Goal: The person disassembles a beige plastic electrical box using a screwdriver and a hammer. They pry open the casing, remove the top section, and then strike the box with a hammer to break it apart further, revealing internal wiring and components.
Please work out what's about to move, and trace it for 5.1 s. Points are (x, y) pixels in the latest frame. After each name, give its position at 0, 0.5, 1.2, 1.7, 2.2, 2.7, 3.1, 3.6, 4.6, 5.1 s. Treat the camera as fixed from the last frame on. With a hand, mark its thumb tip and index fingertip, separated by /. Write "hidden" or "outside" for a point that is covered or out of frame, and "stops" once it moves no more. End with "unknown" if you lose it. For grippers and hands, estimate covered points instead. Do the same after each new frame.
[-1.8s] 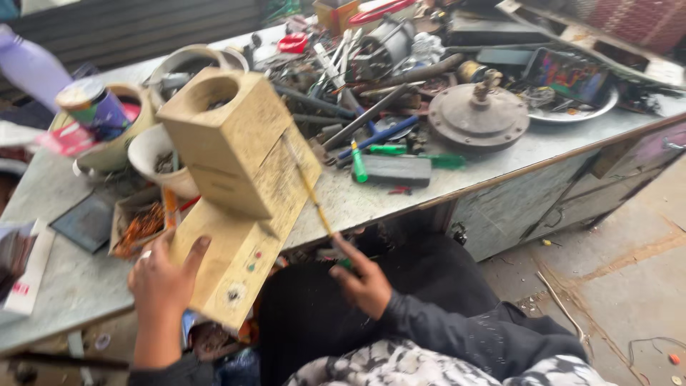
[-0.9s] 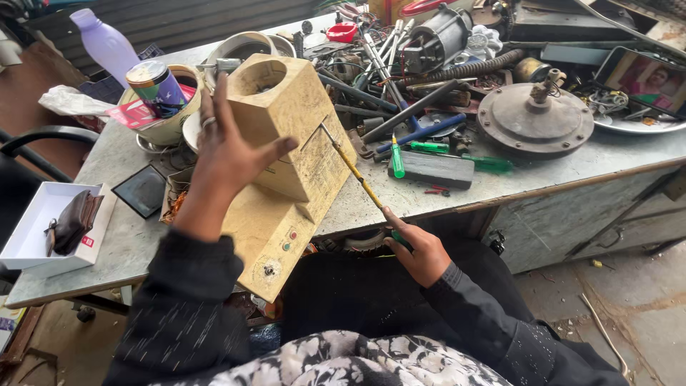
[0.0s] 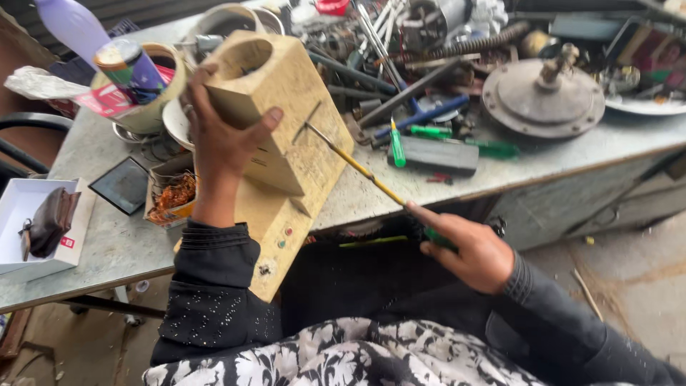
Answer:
beige plastic electrical box: (277, 161) (262, 155) (254, 150) (257, 154) (261, 154) (271, 154) (272, 151) (267, 165) (268, 143) (273, 147)
long screwdriver with green handle and yellow shaft: (391, 195) (361, 180) (363, 160) (335, 117) (359, 113) (375, 181) (389, 189) (374, 183) (365, 85) hidden
left hand: (278, 115)/(212, 67) (207, 118)/(182, 87) (170, 101)/(188, 76) (181, 99)/(200, 77) (201, 114)/(159, 89) (286, 154)/(241, 96) (285, 150)/(245, 114) (143, 76)/(165, 63) (160, 68)/(198, 54) (164, 80)/(189, 53)
right hand: (425, 251)/(408, 201) (398, 224)/(375, 186) (407, 202)/(395, 186) (370, 154)/(362, 137) (412, 144)/(387, 117) (413, 225)/(404, 192) (430, 240)/(423, 206) (393, 232)/(390, 204) (529, 42)/(500, 26) unknown

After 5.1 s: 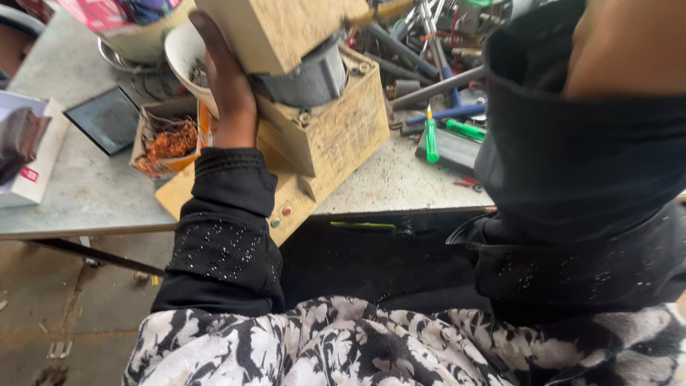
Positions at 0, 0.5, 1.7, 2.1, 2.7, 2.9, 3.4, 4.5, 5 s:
beige plastic electrical box: (300, 123) (299, 124) (290, 30) (294, 121) (303, 123) (307, 119) (285, 134) (314, 131) (330, 157)
long screwdriver with green handle and yellow shaft: hidden hidden hidden hidden (557, 186) (523, 215) (496, 229) (484, 170) (462, 174)
left hand: (193, 19)/outside (198, 11)/(235, 4) (172, 7)/(266, 27) (176, 23)/(256, 20) (240, 21)/outside (284, 40)/outside (273, 76)/(208, 0) (318, 95)/(220, 23) (400, 202)/(332, 135)

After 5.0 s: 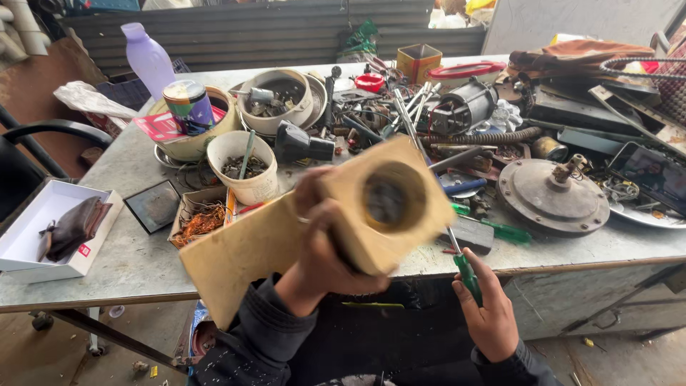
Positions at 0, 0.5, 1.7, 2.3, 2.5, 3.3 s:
beige plastic electrical box: (332, 225) (369, 218) (355, 220) (334, 202) (331, 204) (325, 213)
long screwdriver with green handle and yellow shaft: (454, 244) (462, 215) (497, 240) (491, 274) (483, 262) (479, 253)
left hand: (392, 263)/(332, 207) (430, 325)/(418, 284) (365, 178)/(310, 126) (331, 145)/(299, 106) (325, 147)/(301, 107) (291, 260)/(250, 204)
right hand: (457, 286)/(469, 254) (477, 295)/(490, 260) (514, 304)/(528, 260) (539, 334)/(533, 288) (525, 325)/(521, 281) (530, 296)/(510, 251)

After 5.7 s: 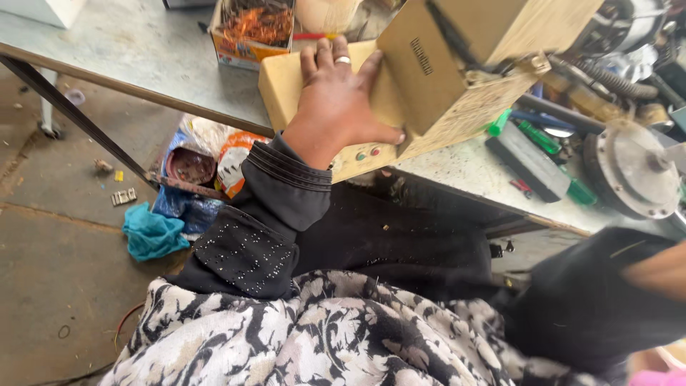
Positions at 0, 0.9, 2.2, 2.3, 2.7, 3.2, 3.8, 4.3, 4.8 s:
beige plastic electrical box: (429, 80) (469, 97) (480, 132) (491, 135) (487, 120) (508, 136) (520, 140) (506, 138) (511, 135)
long screwdriver with green handle and yellow shaft: (584, 99) (562, 264) (552, 260) (552, 257) (565, 257) (555, 262) stops
left hand: (397, 142)/(376, 45) (564, 24)/outside (647, 91)/(621, 84) (664, 94)/(635, 113) outside/(663, 102) (629, 102)/(593, 68) (562, 126)/(520, 70) (548, 63)/(514, 73) (552, 70)/(515, 75)
right hand: (666, 230)/outside (595, 325)/(601, 298) (598, 316)/(596, 293) (595, 306)/(594, 286) (603, 305)/(602, 287) (583, 314)/(591, 291) (589, 327)/(599, 304) (583, 327)/(594, 303) (583, 330)/(594, 306)

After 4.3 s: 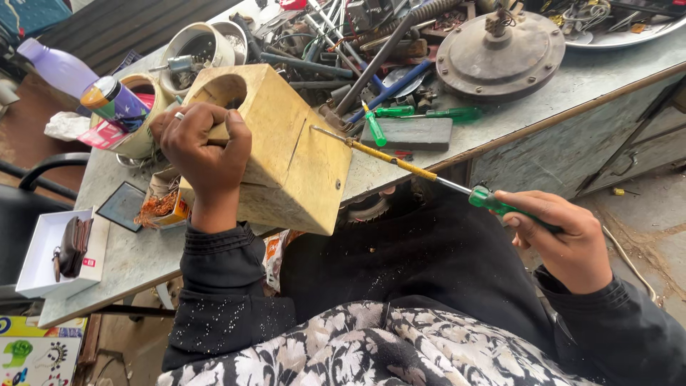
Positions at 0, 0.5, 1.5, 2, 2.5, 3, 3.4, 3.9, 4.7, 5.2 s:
beige plastic electrical box: (273, 155) (271, 153) (261, 152) (259, 150) (260, 151) (263, 155) (268, 148) (266, 150) (253, 139) (255, 145)
long screwdriver with green handle and yellow shaft: (442, 182) (440, 184) (418, 184) (402, 182) (401, 177) (372, 163) (394, 141) (394, 111) (378, 115) (368, 170)
left hand: (231, 111)/(227, 129) (233, 113)/(229, 129) (171, 94)/(206, 76) (207, 126)/(229, 110) (217, 130)/(234, 114) (218, 92)/(232, 75) (218, 93)/(229, 73) (216, 87)/(222, 66) (209, 74)/(220, 48) (206, 50)/(223, 22)
right hand: (511, 220)/(502, 192) (510, 224)/(502, 196) (476, 237)/(464, 204) (454, 231)/(445, 192) (450, 197)/(432, 185) (416, 202)/(412, 183) (507, 195)/(491, 151) (508, 175)/(488, 138) (472, 100)/(462, 106) (382, 218)/(385, 185)

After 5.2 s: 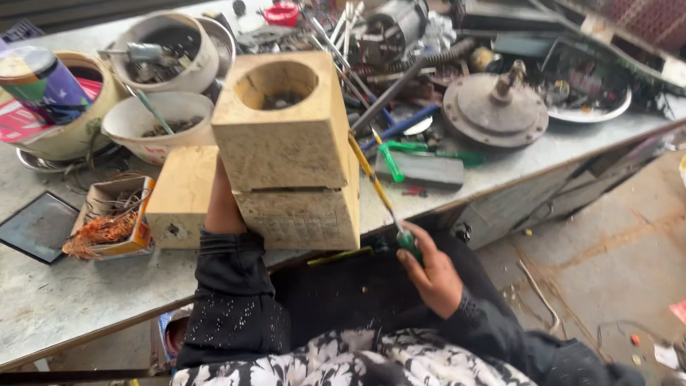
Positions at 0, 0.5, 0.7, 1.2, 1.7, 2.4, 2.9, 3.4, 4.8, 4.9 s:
beige plastic electrical box: (273, 166) (274, 165) (273, 164) (275, 168) (273, 169) (273, 159) (274, 159) (278, 166) (277, 212) (286, 210)
long screwdriver with green handle and yellow shaft: (388, 206) (388, 238) (388, 215) (390, 258) (362, 275) (327, 166) (369, 219) (388, 241) (448, 281) (456, 272)
left hand: (244, 49)/(263, 22) (236, 68)/(256, 42) (228, 79)/(249, 52) (229, 78)/(259, 50) (222, 72)/(258, 43) (210, 53)/(256, 25) (219, 54)/(270, 31) (183, 206)/(145, 206) (125, 289)/(127, 259) (126, 300)/(119, 263)
right hand: (403, 258)/(405, 223) (430, 259)/(377, 264) (433, 228)/(369, 241) (421, 363)/(406, 259) outside (368, 93)/(356, 87) (397, 273)/(391, 268) (398, 346)/(368, 307) (454, 330)/(455, 275) (455, 318)/(458, 271)

